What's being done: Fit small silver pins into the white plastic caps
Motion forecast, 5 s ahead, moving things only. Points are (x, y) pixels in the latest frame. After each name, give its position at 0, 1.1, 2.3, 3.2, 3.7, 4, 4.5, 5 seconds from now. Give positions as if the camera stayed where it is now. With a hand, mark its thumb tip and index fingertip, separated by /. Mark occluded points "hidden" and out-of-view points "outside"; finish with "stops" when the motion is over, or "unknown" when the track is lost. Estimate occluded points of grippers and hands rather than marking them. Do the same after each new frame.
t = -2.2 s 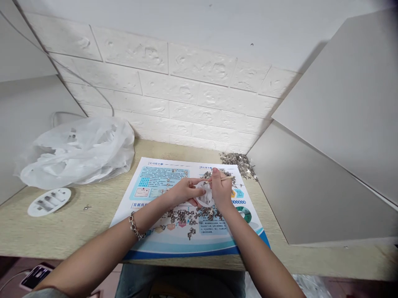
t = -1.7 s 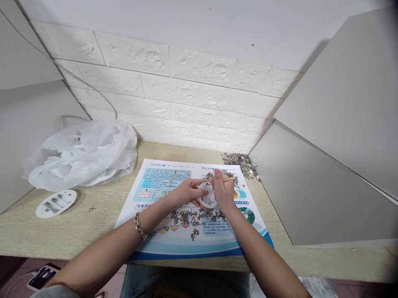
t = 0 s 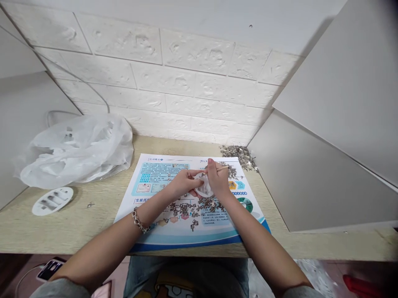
round white plastic cap: (204, 185) (206, 188) (200, 180) (198, 182) (198, 177) (193, 167) (186, 157) (186, 157)
thin wooden stick: (217, 171) (219, 170) (206, 175) (202, 176) (227, 165) (230, 169) (221, 171) hidden
left hand: (206, 184)/(210, 174) (208, 186)/(213, 176) (202, 180)/(205, 171) (199, 180)/(202, 180) (196, 175)/(199, 168) (190, 167)/(192, 159) (184, 158)/(187, 152) (184, 159)/(186, 151)
right hand: (209, 160)/(208, 174) (214, 158)/(212, 174) (203, 173)/(203, 175) (201, 175)/(199, 177) (222, 167)/(220, 169) (228, 180)/(227, 182) (220, 174)/(221, 180) (203, 188)/(201, 189)

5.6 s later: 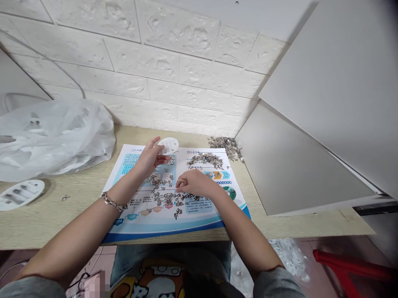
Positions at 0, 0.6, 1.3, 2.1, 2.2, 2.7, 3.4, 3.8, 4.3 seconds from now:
round white plastic cap: (168, 147) (168, 147) (168, 146) (167, 147) (167, 147) (167, 147) (171, 149) (165, 144) (155, 140)
left hand: (165, 148)/(161, 138) (165, 148)/(163, 139) (165, 149)/(160, 138) (167, 150)/(167, 141) (167, 149)/(167, 140) (166, 148)/(166, 139) (170, 150)/(170, 142) (165, 147)/(165, 138) (154, 143)/(153, 135)
right hand: (178, 192)/(179, 191) (181, 198)/(182, 199) (183, 185)/(183, 185) (175, 219)/(179, 207) (172, 208)/(178, 203) (245, 149)/(240, 147) (239, 162)/(237, 163) (232, 159)/(230, 155) (206, 158)/(201, 156)

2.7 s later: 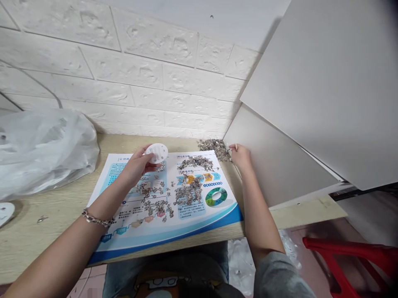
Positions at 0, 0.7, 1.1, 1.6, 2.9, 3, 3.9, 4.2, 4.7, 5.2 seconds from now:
round white plastic cap: (156, 154) (160, 156) (153, 151) (142, 148) (130, 146) (131, 147) (120, 144) (123, 145) stops
left hand: (155, 155)/(155, 146) (159, 157)/(159, 149) (153, 154)/(153, 145) (141, 151)/(140, 143) (131, 149)/(128, 142) (131, 150)/(129, 143) (121, 148)/(118, 139) (123, 149)/(121, 141) stops
right hand: (233, 150)/(228, 148) (228, 163)/(226, 164) (222, 161)/(220, 157) (196, 162)/(191, 160) (192, 168)/(192, 170) (193, 170)/(193, 170) (196, 172)/(194, 171) (208, 162)/(202, 158) (211, 173)/(207, 171) (217, 164)/(213, 164)

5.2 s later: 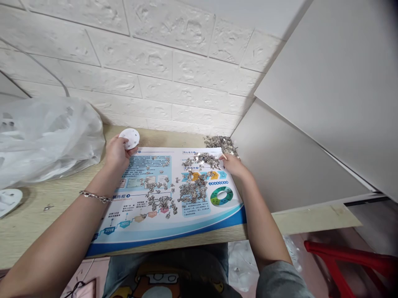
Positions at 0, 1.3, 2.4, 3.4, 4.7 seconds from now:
right hand: (224, 162)/(219, 162) (237, 159)/(233, 154) (232, 158)/(229, 157) (233, 158)/(231, 160) (228, 158)/(227, 161)

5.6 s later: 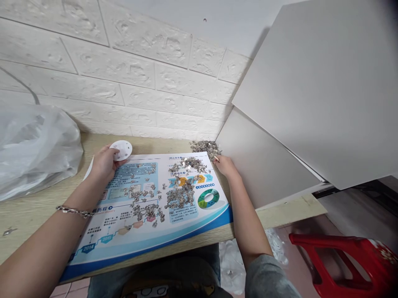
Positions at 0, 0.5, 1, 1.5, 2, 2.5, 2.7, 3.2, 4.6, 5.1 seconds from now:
round white plastic cap: (121, 151) (122, 151) (122, 151) (122, 151) (123, 151) (124, 151) (127, 153) (142, 159) stops
left hand: (120, 152)/(120, 144) (121, 152)/(121, 144) (121, 153)/(122, 145) (121, 152)/(122, 145) (122, 152)/(123, 145) (124, 153)/(124, 145) (126, 154)/(128, 147) (142, 158)/(145, 151) (140, 158)/(146, 151) (141, 152)/(147, 152)
right hand: (217, 162)/(214, 164) (215, 161)/(214, 163) (214, 161)/(213, 163) (209, 168)/(207, 168) (207, 164)/(207, 166) (209, 164)/(210, 164) stops

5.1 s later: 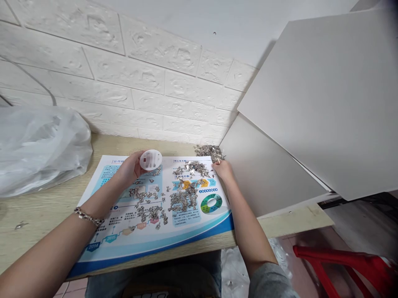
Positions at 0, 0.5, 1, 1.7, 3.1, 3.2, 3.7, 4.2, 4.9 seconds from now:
round white plastic cap: (150, 161) (155, 164) (155, 165) (155, 165) (172, 181) stops
thin wooden stick: (217, 164) (218, 163) (216, 162) (214, 163) (183, 186) (183, 185) (186, 181) (183, 182) (182, 183)
left hand: (148, 154)/(153, 154) (155, 159)/(159, 156) (156, 161)/(158, 158) (154, 157)/(159, 159) (174, 178)/(182, 176) (175, 177)/(181, 177) (174, 175)/(174, 182) (172, 175)/(174, 183) (175, 181)/(175, 186)
right hand: (214, 166)/(214, 168) (215, 166)/(214, 167) (214, 164)/(213, 166) (213, 164)/(214, 168) (176, 178)/(172, 175) (176, 177)/(171, 174) (178, 176)/(172, 175) (175, 180)/(170, 173) (177, 181)/(168, 178)

